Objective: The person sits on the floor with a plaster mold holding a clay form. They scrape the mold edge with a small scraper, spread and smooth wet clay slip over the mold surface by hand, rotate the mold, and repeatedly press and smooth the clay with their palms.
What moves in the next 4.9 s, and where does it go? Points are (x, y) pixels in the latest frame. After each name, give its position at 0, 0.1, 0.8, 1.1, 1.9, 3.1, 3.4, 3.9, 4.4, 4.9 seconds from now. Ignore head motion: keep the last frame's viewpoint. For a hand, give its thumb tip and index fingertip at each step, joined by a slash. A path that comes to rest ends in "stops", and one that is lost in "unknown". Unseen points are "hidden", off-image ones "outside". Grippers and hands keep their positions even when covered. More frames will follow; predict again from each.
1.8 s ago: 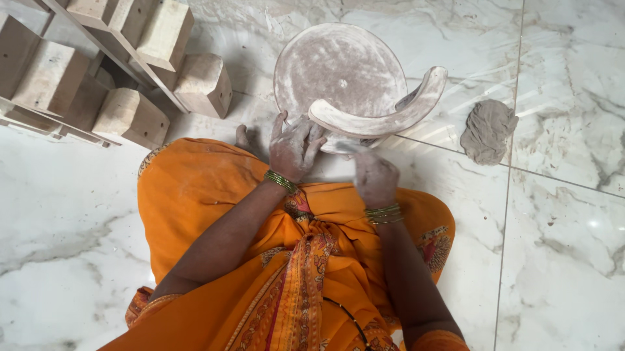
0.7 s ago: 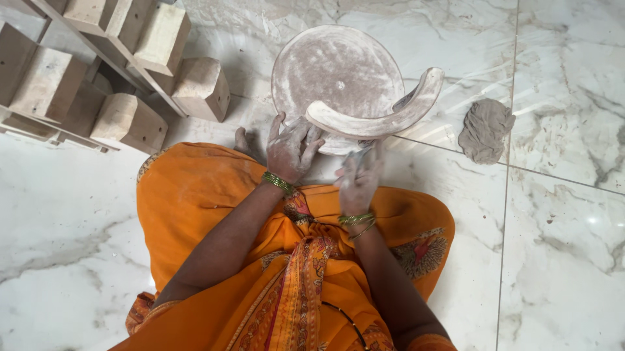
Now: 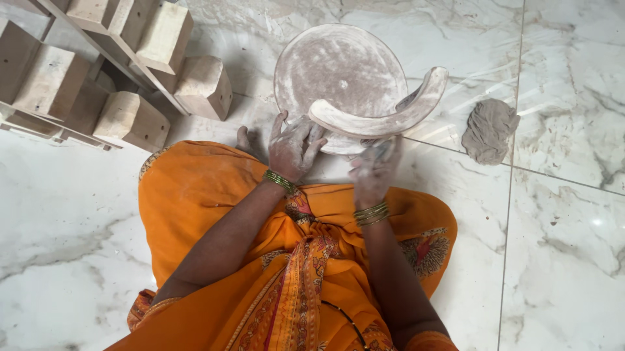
small round wooden chair with curved backrest: (343, 91) (342, 90) (343, 91) (343, 90) (335, 76) stops
small folded gray sandpaper piece: (381, 150) (370, 153) (377, 153) (377, 149) (405, 104) (368, 131) (377, 100) (369, 130) (380, 118) (390, 106)
left hand: (325, 138)/(314, 124) (324, 139)/(315, 123) (328, 139)/(317, 125) (326, 139)/(316, 123) (321, 124)/(303, 97) (315, 116)/(319, 95) stops
right hand: (363, 153)/(404, 127) (360, 154)/(392, 138) (362, 152)/(396, 134) (365, 148)/(402, 129) (395, 110)/(397, 98) (369, 125)/(363, 121) (384, 118)/(375, 106) (374, 121)/(366, 114) (372, 119)/(370, 123) (388, 116)/(382, 112)

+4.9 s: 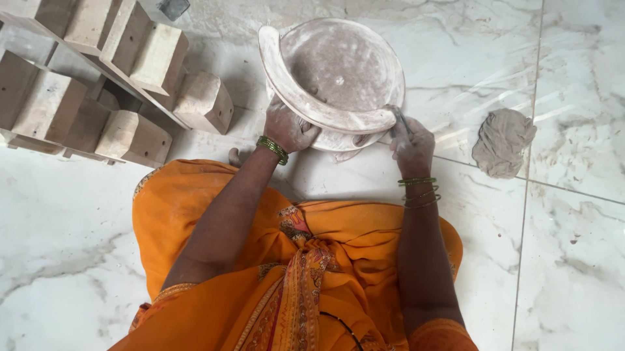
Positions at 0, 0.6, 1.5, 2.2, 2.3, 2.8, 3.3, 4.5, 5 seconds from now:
small folded gray sandpaper piece: (396, 116) (378, 140) (375, 139) (389, 138) (382, 149) (369, 165) (366, 146) (374, 148) (371, 149)
left hand: (320, 123)/(319, 103) (321, 122)/(319, 100) (319, 115)/(317, 102) (327, 129)/(326, 123) (328, 128)/(328, 118) (331, 130)/(328, 117) (338, 131)/(333, 118) stops
right hand: (394, 126)/(388, 122) (377, 140)/(374, 131) (373, 139)/(371, 136) (384, 138)/(385, 127) (377, 150)/(378, 138) (364, 169)/(374, 154) (375, 155)/(365, 141) (376, 152)/(373, 154) (375, 156)/(368, 149)

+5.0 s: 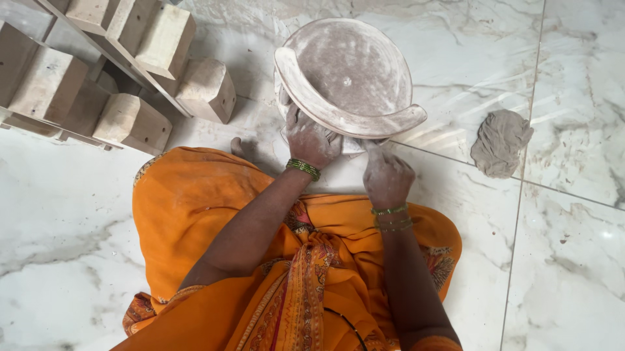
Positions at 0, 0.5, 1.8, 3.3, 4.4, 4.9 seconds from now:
small round wooden chair with curved backrest: (346, 87) (345, 87) (345, 87) (344, 85) (335, 89) (328, 102)
small folded gray sandpaper piece: (371, 144) (365, 144) (353, 146) (367, 140) (417, 132) (363, 154)
left hand: (339, 127)/(335, 114) (339, 129)/(335, 114) (340, 131)/(334, 115) (338, 128)/(334, 113) (393, 138)/(391, 123) (330, 159)/(324, 144)
right hand: (375, 152)/(368, 145) (375, 154)/(368, 144) (364, 159)/(358, 149) (369, 140)/(362, 136) (417, 140)/(415, 134) (362, 155)/(357, 145)

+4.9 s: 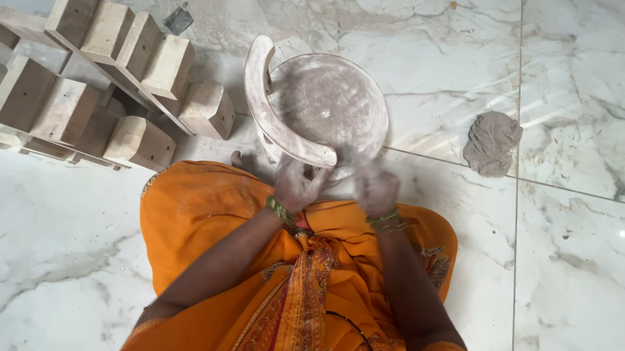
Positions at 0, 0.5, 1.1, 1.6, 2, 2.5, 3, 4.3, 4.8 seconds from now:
small round wooden chair with curved backrest: (322, 115) (322, 116) (327, 109) (337, 104) (353, 109) (359, 109) (359, 110) (358, 107) (361, 103)
small folded gray sandpaper piece: (359, 162) (340, 178) (401, 120) (326, 123) (346, 128) (339, 144) (318, 155) (379, 127) (385, 135)
left hand: (328, 168)/(322, 155) (332, 183)/(276, 145) (327, 156)/(265, 121) (287, 129)/(280, 95) (290, 135)/(296, 100) (300, 128)/(293, 97) (289, 128)/(292, 100) (317, 134)/(290, 99) (330, 114)/(305, 97)
right hand: (358, 163)/(354, 154) (347, 183)/(348, 183) (405, 128)/(402, 128) (329, 128)/(332, 125) (339, 130)/(346, 133) (342, 146)/(342, 148) (324, 151)/(332, 157) (382, 131)/(386, 137) (385, 142)/(388, 141)

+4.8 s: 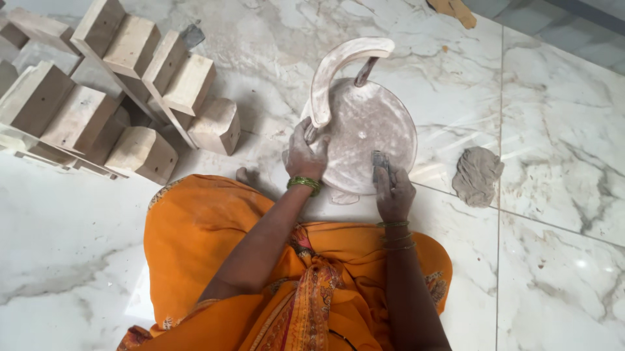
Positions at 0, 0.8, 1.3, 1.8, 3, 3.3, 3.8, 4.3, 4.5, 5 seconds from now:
small round wooden chair with curved backrest: (359, 129) (356, 153) (363, 158) (365, 156) (365, 151) (361, 149) (353, 158) (351, 155) stops
small folded gray sandpaper piece: (381, 161) (342, 145) (330, 147) (318, 149) (430, 97) (391, 135) (363, 98) (343, 86) (340, 113) (336, 137)
left hand: (329, 137)/(307, 118) (326, 177)/(306, 149) (338, 178)/(341, 172) (340, 179)/(339, 173) (344, 161)/(342, 146) (336, 156)/(335, 147) (315, 162)/(323, 150) stops
right hand: (381, 168)/(384, 167) (354, 153)/(343, 143) (349, 137)/(347, 140) (350, 153)/(328, 149) (440, 114)/(433, 88) (404, 137)/(400, 130) (368, 104)/(367, 99) (336, 99)/(341, 101) (337, 111)/(341, 109) (336, 134)/(333, 128)

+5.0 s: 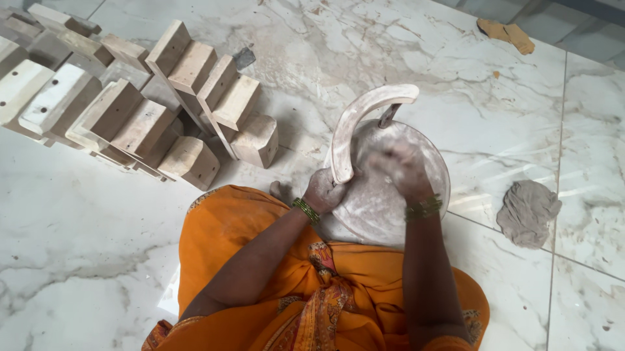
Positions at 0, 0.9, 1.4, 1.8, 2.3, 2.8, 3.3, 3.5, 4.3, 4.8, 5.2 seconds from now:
small round wooden chair with curved backrest: (387, 175) (377, 159) (372, 152) (380, 153) (382, 155) (385, 156) (388, 158) (387, 156) (375, 159) (372, 163) (377, 165)
small folded gray sandpaper piece: (371, 159) (455, 169) (438, 179) (416, 216) (343, 224) (336, 226) (417, 223) (390, 194) (423, 188) (432, 179) (437, 200)
left hand: (347, 181)/(355, 172) (333, 141)/(342, 136) (340, 154)/(322, 122) (351, 166)/(333, 134) (349, 164)/(334, 133) (352, 166)/(336, 129) (351, 167)/(342, 129) (350, 163)/(335, 126) (339, 208)/(311, 181) (345, 206)/(304, 180) (331, 187)/(307, 151)
right hand: (371, 156)/(368, 149) (454, 176)/(459, 178) (434, 182)/(439, 184) (406, 217)/(409, 223) (336, 222)/(336, 223) (341, 228)/(340, 228) (413, 226)/(415, 234) (396, 199)/(404, 200) (420, 196)/(421, 189) (433, 186)/(432, 180) (438, 206)/(444, 198)

